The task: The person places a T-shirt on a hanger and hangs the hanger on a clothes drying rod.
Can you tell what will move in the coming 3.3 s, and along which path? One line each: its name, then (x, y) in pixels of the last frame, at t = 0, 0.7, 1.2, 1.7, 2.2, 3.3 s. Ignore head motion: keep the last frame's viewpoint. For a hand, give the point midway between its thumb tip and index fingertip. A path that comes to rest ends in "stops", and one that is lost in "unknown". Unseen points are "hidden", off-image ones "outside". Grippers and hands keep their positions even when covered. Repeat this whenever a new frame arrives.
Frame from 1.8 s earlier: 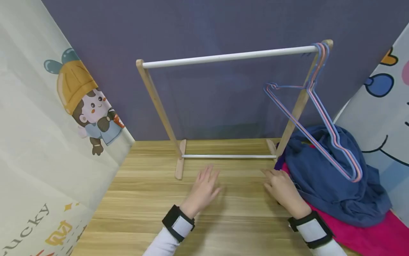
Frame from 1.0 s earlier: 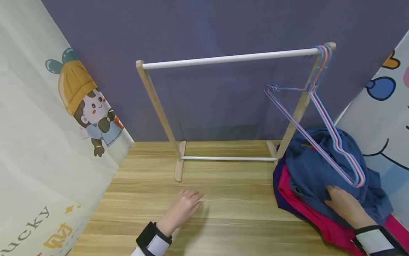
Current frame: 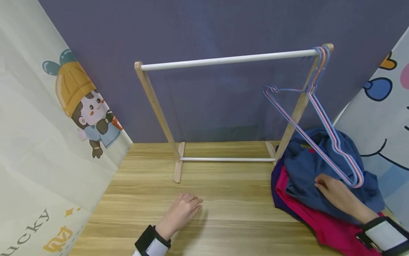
blue T-shirt: (320, 171) (315, 179) (304, 178) (293, 177) (287, 184) hidden
left hand: (203, 206) (205, 207) (207, 206) (209, 205) (212, 194) unknown
right hand: (320, 185) (307, 159) unknown

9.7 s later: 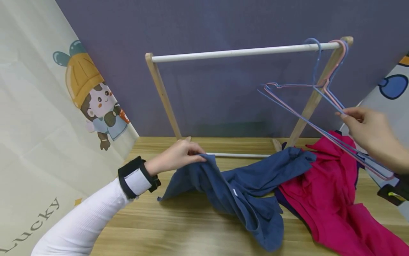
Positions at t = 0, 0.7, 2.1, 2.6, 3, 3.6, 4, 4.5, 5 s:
blue wire hanger: (316, 110) (307, 95) (305, 148) (298, 152) (283, 154) (255, 155) (237, 156) (229, 151) (226, 147)
left hand: (207, 160) (204, 157) (196, 150) (200, 155) (208, 159) (216, 158) (222, 156) (225, 147) (222, 139)
right hand: (348, 112) (349, 100) (359, 148) (350, 154) (331, 157) (297, 159) (277, 160) (265, 154) (253, 153)

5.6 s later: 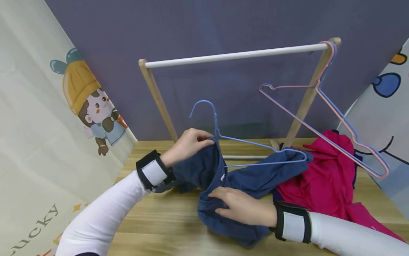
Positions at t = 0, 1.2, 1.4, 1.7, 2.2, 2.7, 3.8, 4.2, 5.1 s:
blue T-shirt: (229, 185) (227, 180) (228, 178) (230, 176) (235, 165) (236, 159) (225, 172) (223, 176) (220, 191)
blue wire hanger: (219, 147) (200, 147) (197, 149) (194, 150) (204, 144) (203, 133) (202, 139) (203, 141) (205, 150)
left hand: (216, 140) (195, 144) (193, 146) (191, 150) (202, 145) (199, 130) (199, 133) (200, 136) (201, 143)
right hand: (214, 206) (278, 186) (287, 180) (289, 167) (280, 136) (273, 132) (258, 148) (258, 169) (244, 212)

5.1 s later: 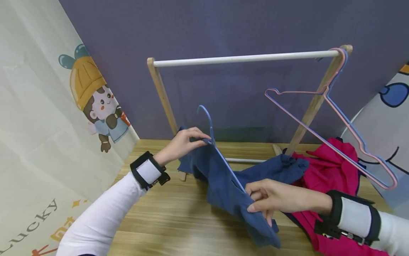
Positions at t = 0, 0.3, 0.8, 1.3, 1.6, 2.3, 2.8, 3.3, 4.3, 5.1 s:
blue T-shirt: (230, 188) (224, 188) (215, 174) (208, 176) (201, 167) (192, 170) (188, 175) (188, 178) (191, 161) (191, 161)
blue wire hanger: (215, 148) (210, 144) (201, 128) (181, 102) (172, 95) (168, 100) (168, 112) stops
left hand: (210, 141) (201, 129) (186, 118) (171, 132) (163, 143) (159, 149) (156, 147) (155, 136) (231, 128) (304, 169)
right hand: (255, 209) (245, 205) (223, 189) (197, 155) (184, 138) (172, 136) (168, 149) (165, 151) (249, 170) (313, 198)

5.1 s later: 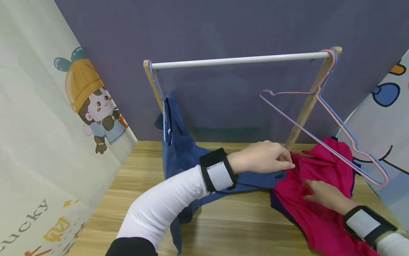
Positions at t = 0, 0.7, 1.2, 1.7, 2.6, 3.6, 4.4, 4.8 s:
magenta T-shirt: (323, 199) (321, 192) (319, 191) (313, 190) (289, 172) (269, 145) (249, 163) (249, 169)
left hand: (297, 168) (273, 183) (252, 182) (245, 182) (242, 174) (241, 149) (223, 139) (221, 143)
right hand: (308, 197) (311, 207) (312, 193) (309, 172) (310, 135) (279, 105) (257, 137) (258, 151)

